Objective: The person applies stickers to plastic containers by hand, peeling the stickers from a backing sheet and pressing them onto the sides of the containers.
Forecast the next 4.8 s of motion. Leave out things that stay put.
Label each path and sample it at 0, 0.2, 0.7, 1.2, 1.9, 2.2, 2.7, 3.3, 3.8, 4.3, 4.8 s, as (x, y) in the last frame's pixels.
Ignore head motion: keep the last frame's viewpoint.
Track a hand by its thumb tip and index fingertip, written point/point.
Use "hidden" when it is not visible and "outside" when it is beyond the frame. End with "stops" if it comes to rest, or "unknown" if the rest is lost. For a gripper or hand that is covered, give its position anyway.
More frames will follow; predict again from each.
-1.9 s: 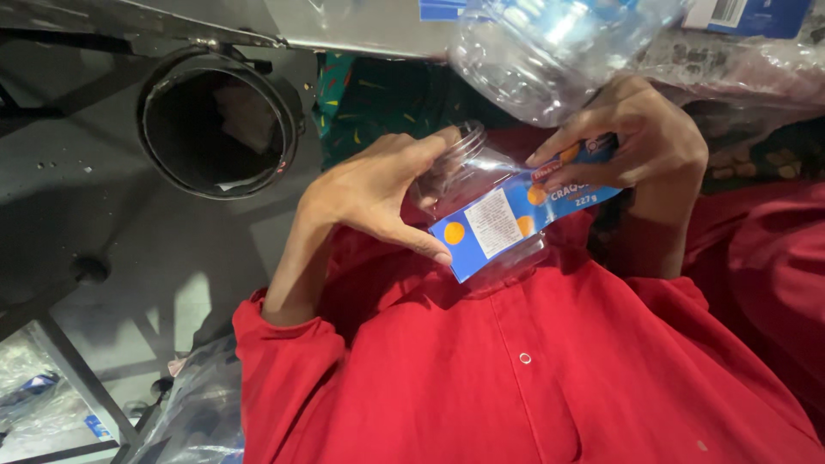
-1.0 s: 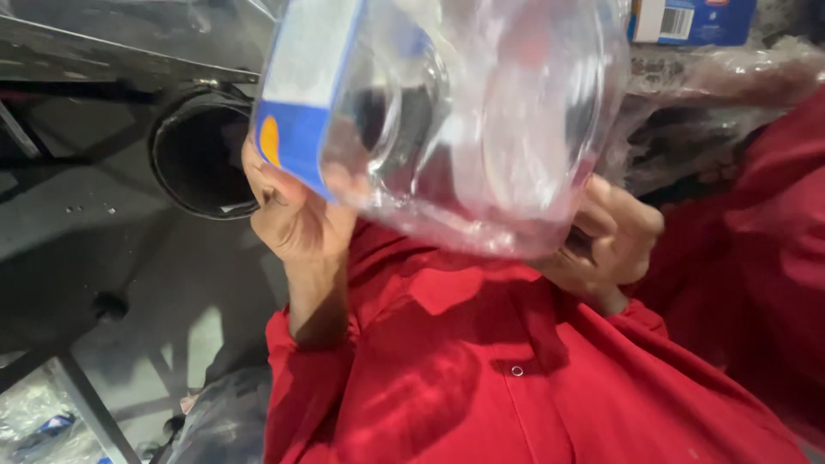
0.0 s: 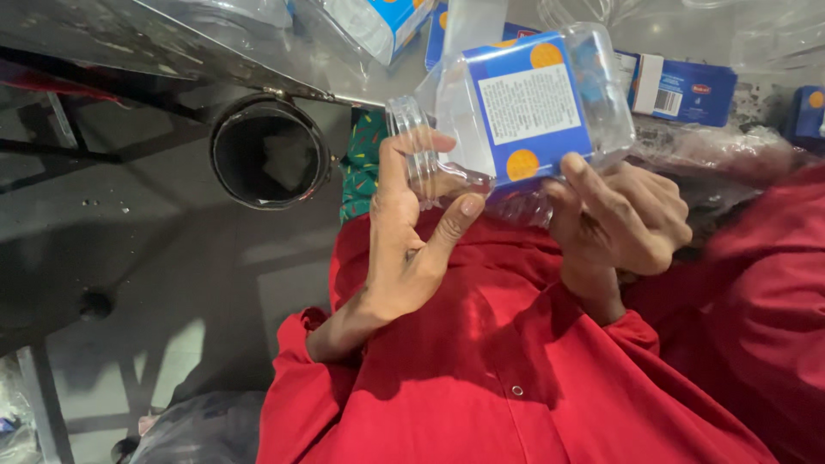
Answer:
clear plastic jar: (516, 113) (488, 130) hidden hidden hidden hidden hidden hidden hidden hidden hidden
blue cracker label: (528, 110) (514, 131) hidden hidden hidden hidden hidden hidden hidden hidden hidden
blue cracker label: (651, 85) (651, 85) (544, 215) (428, 218) (505, 201) (492, 226) (478, 179) (474, 288) (517, 268) (533, 278) (620, 323)
small white backing strip: hidden hidden hidden hidden hidden hidden hidden (536, 224) (561, 191) (721, 208) hidden
left hand: (476, 195)/(440, 143) (480, 191)/(445, 138) (387, 139)/(371, 79) (359, 169)/(468, 172) (528, 240)/(521, 223) (527, 234)/(531, 223) (445, 189)/(436, 181) (453, 239)/(450, 228) (521, 248)/(518, 232) (523, 278)/(522, 267) (592, 370)/(637, 270)
right hand: (551, 180)/(570, 161) (552, 135)/(566, 134) (654, 151)/(653, 146) (494, 327)/(492, 319) (549, 211)/(575, 194) (520, 219)/(540, 203) (515, 268)/(519, 238) (556, 233)/(574, 209) (533, 228)/(555, 217) (744, 210)/(717, 219) (684, 218)/(706, 199)

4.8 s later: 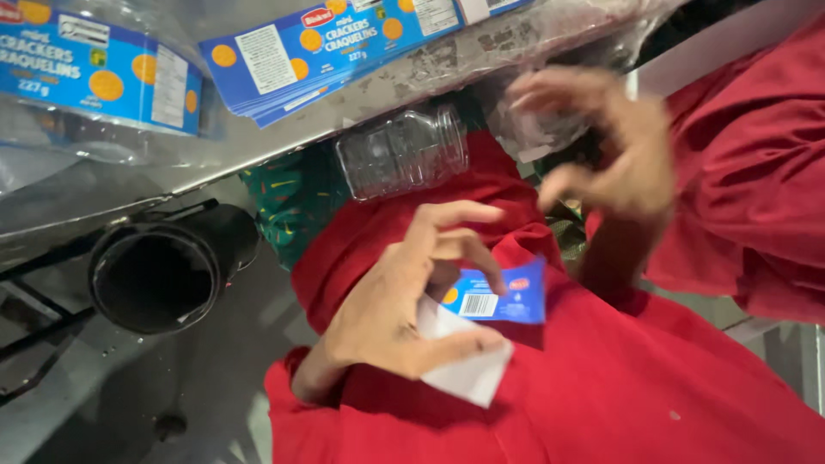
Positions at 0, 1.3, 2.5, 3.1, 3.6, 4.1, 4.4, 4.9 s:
clear plastic jar: (400, 152) (427, 161) (384, 288) (389, 285) (338, 145) (377, 159) (376, 159) (120, 179)
blue cracker label: (470, 309) (649, 71) (427, 271) (390, 289) (334, 152) (382, 158) (382, 154) (184, 150)
left hand: (490, 351)/(491, 219) (417, 177)/(435, 150) (362, 372)/(349, 257) (348, 343)/(341, 258) (284, 228)/(237, 163) (350, 232)/(304, 169) (381, 233)/(322, 169) (205, 217)/(170, 206)
right hand: (551, 106)/(560, 73) (633, 29)/outside (454, 245)/(423, 231) (452, 255)/(403, 240) (412, 241)/(431, 206) (431, 201)/(450, 191) (421, 199)/(441, 183) (390, 132)/(393, 111)

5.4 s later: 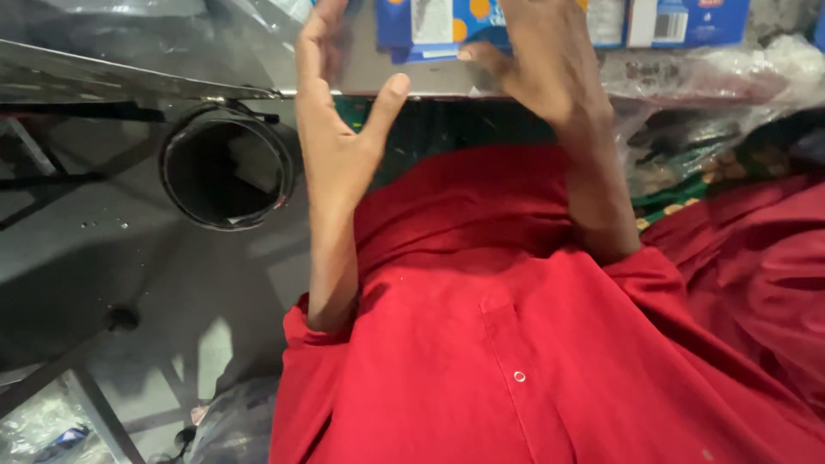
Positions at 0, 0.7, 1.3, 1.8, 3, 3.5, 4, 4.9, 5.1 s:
blue cracker label: (596, 22) (529, 26) (433, 126) (496, 152) (245, 185) (283, 193) (277, 176) (467, 225) (469, 236)
small white backing strip: hidden hidden hidden hidden (465, 175) (516, 120) (483, 153) (528, 117) (493, 162)
left hand: (409, 78)/(353, 17) (428, 95)/(364, 30) (390, 150)/(400, 130) (500, 168)/(494, 160) (170, 183)/(128, 138) (158, 198)/(142, 160) (127, 181)/(139, 158) (492, 193)/(492, 180) (493, 198)/(498, 182)
right hand: (463, 55)/outside (507, 46)/(502, 38) (425, 174)/(433, 149) (517, 130)/(539, 119) (485, 197)/(474, 175) (499, 162)/(520, 114) (484, 178)/(494, 153) (493, 185)/(530, 162) (494, 172)/(501, 168)

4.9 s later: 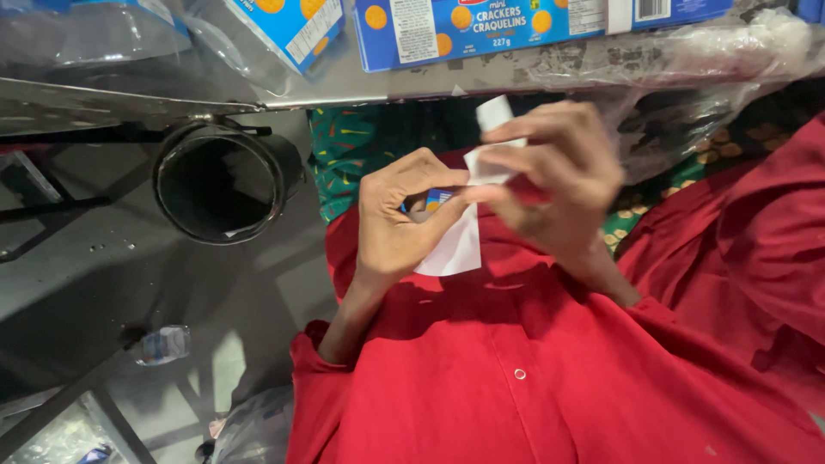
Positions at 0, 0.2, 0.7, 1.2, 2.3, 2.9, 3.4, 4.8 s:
blue cracker label: (449, 229) (453, 240) (461, 214) (526, 236) (622, 142) (517, 236) (477, 246) (538, 112)
clear plastic jar: hidden hidden hidden hidden (478, 222) (469, 236) (464, 235) (519, 123)
small white backing strip: (495, 119) (468, 164) (705, 99) hidden hidden hidden hidden hidden
left hand: (469, 196)/(468, 183) (471, 200)/(474, 184) (470, 197)/(466, 189) (581, 273)/(587, 268) (468, 171)/(478, 168) (427, 291)/(453, 183) (435, 276)/(464, 188) (493, 180)/(451, 105)
right hand: (468, 189)/(502, 162) (470, 174)/(477, 169) (742, 107)/(717, 101) (583, 212)/(607, 114) (667, 112)/(662, 117) (533, 211)/(528, 190) (511, 208)/(505, 195) (548, 163)/(569, 154)

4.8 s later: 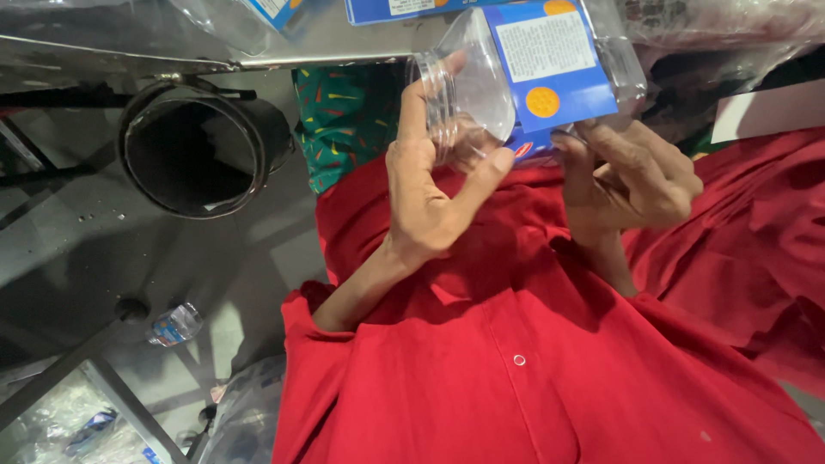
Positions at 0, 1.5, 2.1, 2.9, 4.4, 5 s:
blue cracker label: (552, 71) (429, 57) (391, 33) hidden hidden hidden
clear plastic jar: (528, 84) (435, 65) (384, 33) hidden hidden hidden
blue cracker label: (438, 6) hidden (597, 42) (430, 158) (481, 165) (487, 161)
left hand: (497, 150)/(451, 62) (423, 147)/(330, 69) (252, 45)/(237, 51) (369, 98)/(429, 87) (516, 176)/(510, 172) (517, 174)/(508, 174)
right hand: (560, 131)/(584, 120) (462, 171)/(539, 39) (603, 70)/(616, 75) (458, 196)/(466, 180) (684, 97)/(654, 92) (685, 114)/(647, 113)

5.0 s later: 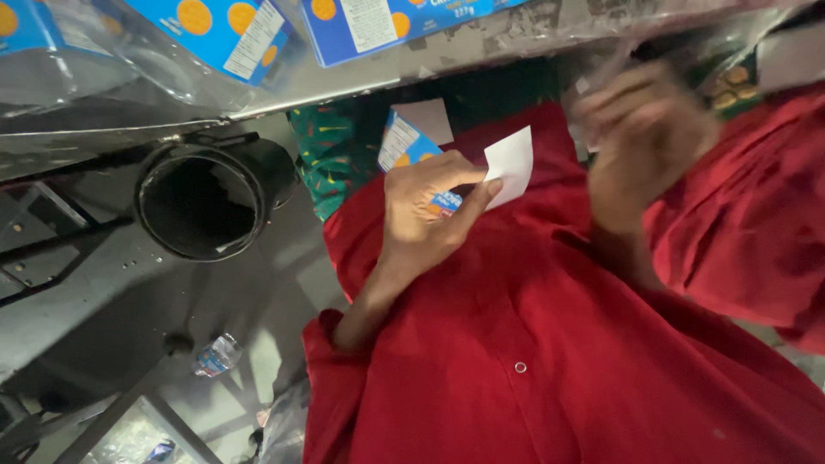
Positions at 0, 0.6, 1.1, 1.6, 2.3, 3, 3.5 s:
blue cracker label: (451, 180) (456, 188) (247, 212) (270, 198) (462, 238) (468, 220) (462, 234)
small white backing strip: hidden (649, 55) (478, 168) (494, 164) (521, 159) (530, 104) (595, 134)
left hand: (494, 185)/(484, 186) (498, 192)/(488, 190) (51, 260)/(27, 247) (200, 202)/(170, 162) (493, 214)/(478, 191) (477, 195)/(472, 184) (480, 209)/(479, 206)
right hand: (647, 107)/(614, 109) (713, 65)/(676, 60) (493, 190)/(494, 166) (433, 240)/(434, 211) (500, 177)/(545, 141) (503, 158)/(534, 140) (636, 92)/(600, 117)

